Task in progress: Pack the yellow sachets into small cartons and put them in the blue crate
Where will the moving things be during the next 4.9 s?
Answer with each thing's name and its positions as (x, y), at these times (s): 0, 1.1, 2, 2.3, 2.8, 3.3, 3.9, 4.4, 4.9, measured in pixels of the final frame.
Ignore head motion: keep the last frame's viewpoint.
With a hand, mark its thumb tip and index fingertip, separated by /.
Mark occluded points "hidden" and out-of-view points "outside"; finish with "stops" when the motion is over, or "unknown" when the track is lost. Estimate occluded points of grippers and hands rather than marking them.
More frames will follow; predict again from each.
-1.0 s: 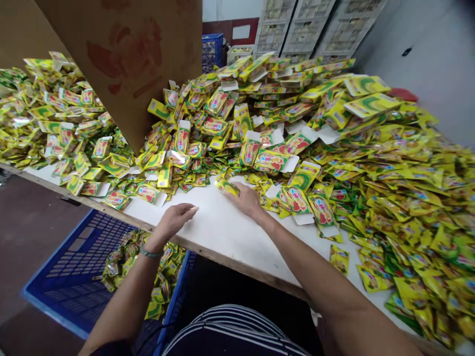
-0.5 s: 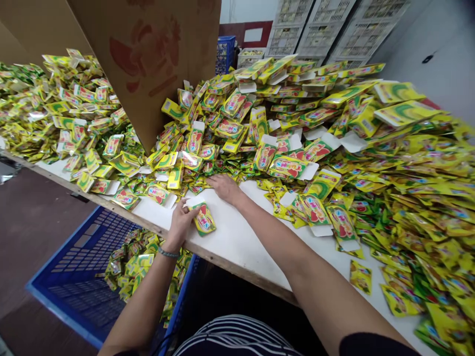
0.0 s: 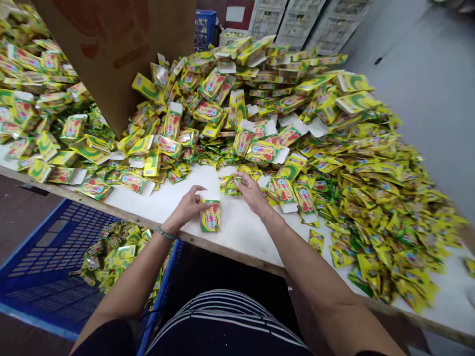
small yellow carton: (211, 216) (229, 219) (234, 213) (236, 213) (235, 212) (233, 212) (233, 202) (232, 201) (234, 205)
left hand: (215, 204)/(206, 192) (242, 219)/(237, 206) (246, 211)/(243, 200) (248, 211)/(246, 199) (248, 209)/(243, 201) (247, 206)/(243, 198) (240, 186)/(229, 181) (238, 187)/(230, 183) (239, 190)/(231, 186)

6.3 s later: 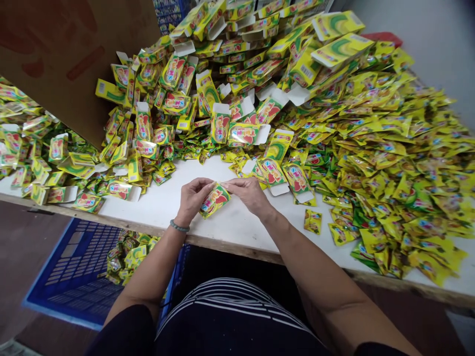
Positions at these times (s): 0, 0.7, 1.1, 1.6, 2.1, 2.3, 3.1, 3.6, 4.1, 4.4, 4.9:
small yellow carton: (215, 201) (214, 203) (215, 205) (212, 205) (204, 202) (151, 235) hidden hidden hidden hidden hidden
green and yellow sachet: hidden hidden hidden hidden hidden hidden (223, 180) (231, 183) (235, 193) (237, 183) (236, 180)
yellow sachet: hidden hidden hidden hidden hidden hidden hidden (211, 173) (216, 175) (219, 176) (227, 183)
left hand: (215, 184)/(214, 184) (218, 188)/(217, 187) (219, 190)/(219, 190) (218, 188)/(218, 188) (204, 189)/(206, 183) (162, 220)/(166, 217) (197, 171)/(195, 167) (234, 187)/(225, 186) unknown
right hand: (222, 185)/(218, 187) (223, 192)/(220, 194) (225, 192)/(221, 196) (220, 197)/(215, 194) (211, 187)/(207, 186) (203, 168)/(202, 170) (229, 184)/(229, 183) (231, 181)/(233, 178) (231, 194)/(235, 195) (235, 183)/(237, 184) (238, 178)/(238, 179)

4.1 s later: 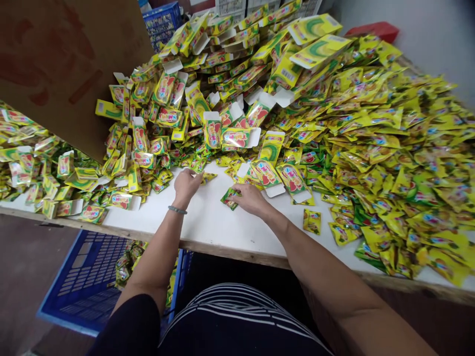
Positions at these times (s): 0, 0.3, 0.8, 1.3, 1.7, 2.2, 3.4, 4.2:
small yellow carton: (268, 176) (268, 176) (268, 176) (268, 176) (268, 176) (268, 176) (258, 178) (231, 192)
green and yellow sachet: (231, 198) (232, 188) (230, 186) (233, 182) (233, 184) (235, 183) (293, 157) (249, 176)
yellow sachet: (212, 181) (215, 182) (221, 189) hidden hidden hidden hidden hidden
right hand: (228, 199)/(232, 200) (230, 188)/(232, 189) (232, 183)/(232, 185) (234, 177)/(237, 182) (234, 177)/(237, 181) (236, 175)/(237, 177) (286, 149)/(285, 150) (245, 174)/(247, 167)

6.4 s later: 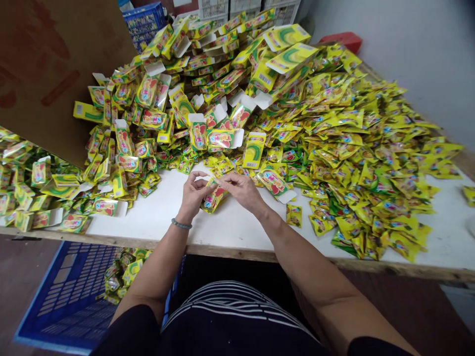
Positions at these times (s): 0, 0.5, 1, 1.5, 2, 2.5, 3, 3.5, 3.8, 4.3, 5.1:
small yellow carton: (214, 197) (215, 197) (212, 198) (148, 224) hidden hidden hidden hidden hidden hidden hidden
small yellow carton: hidden hidden hidden (215, 195) (191, 197) (168, 195) (189, 195) (199, 195) (202, 199) (195, 196) (206, 205)
green and yellow sachet: hidden hidden hidden hidden hidden (185, 177) (218, 178) (215, 178) (213, 182) (203, 183) hidden
yellow sachet: hidden hidden hidden hidden hidden (219, 198) (219, 198) (219, 198) (219, 198) (228, 183) (216, 190)
left hand: (217, 185)/(206, 176) (220, 188)/(212, 176) (215, 186)/(212, 174) (157, 209)/(155, 209) (187, 199)/(185, 198) (169, 192)/(161, 187) (191, 185)/(188, 183) (201, 183)/(200, 181) (207, 188)/(204, 183) (199, 188)/(195, 184) (216, 200)/(215, 192)
right hand: (219, 181)/(219, 187) (221, 184)/(218, 183) (221, 186)/(213, 183) (218, 185)/(218, 177) (188, 207)/(191, 187) (194, 179)/(184, 179) (225, 178)/(220, 172) (226, 178)/(216, 173) (221, 178)/(216, 176) (220, 186)/(222, 181) (215, 185)/(216, 182)

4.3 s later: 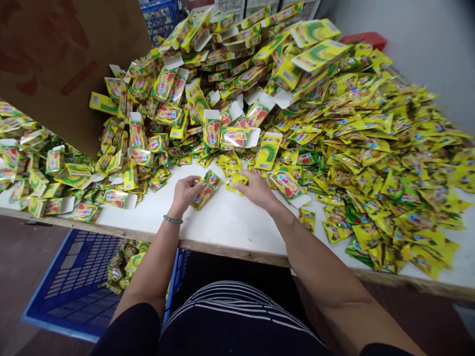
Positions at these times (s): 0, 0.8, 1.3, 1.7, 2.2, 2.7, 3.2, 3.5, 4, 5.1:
small yellow carton: (203, 193) (215, 203) (212, 199) (213, 198) (209, 196) (211, 194) (215, 196) (210, 195) (203, 203) hidden
yellow sachet: (237, 182) (225, 188) (223, 182) hidden hidden hidden hidden hidden hidden hidden
left hand: (209, 185)/(204, 181) (226, 198)/(224, 190) (223, 195)/(220, 186) (223, 193)/(219, 184) (215, 181)/(208, 177) (214, 180)/(207, 174) (217, 183)/(212, 176) (211, 181)/(209, 176) (204, 190)/(200, 183) unknown
right hand: (230, 185)/(231, 179) (225, 183)/(226, 180) (226, 184)/(228, 171) (221, 185)/(216, 179) (213, 185)/(218, 190) (219, 182)/(214, 178) (222, 180)/(220, 180) (220, 186)/(212, 183) (210, 190)/(204, 183) (228, 177)/(222, 177)

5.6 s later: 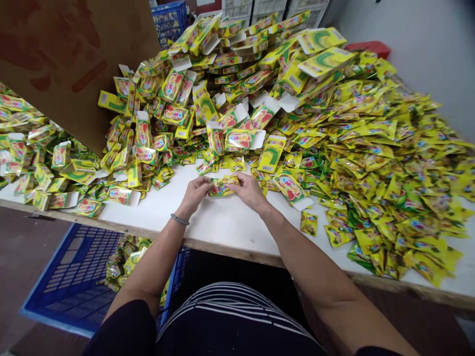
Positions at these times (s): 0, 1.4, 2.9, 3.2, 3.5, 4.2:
small yellow carton: (215, 138) (213, 143) (230, 197) (227, 199) (224, 203) (221, 201)
left hand: (215, 184)/(213, 184) (210, 148)/(203, 144) (230, 188)/(228, 183) (230, 190)/(230, 188) (230, 197)/(233, 185) (231, 199)/(223, 193)
right hand: (225, 184)/(226, 181) (237, 171)/(237, 166) (234, 172)/(235, 170) (229, 174)/(233, 173) (226, 177)/(231, 177) (220, 184)/(222, 193)

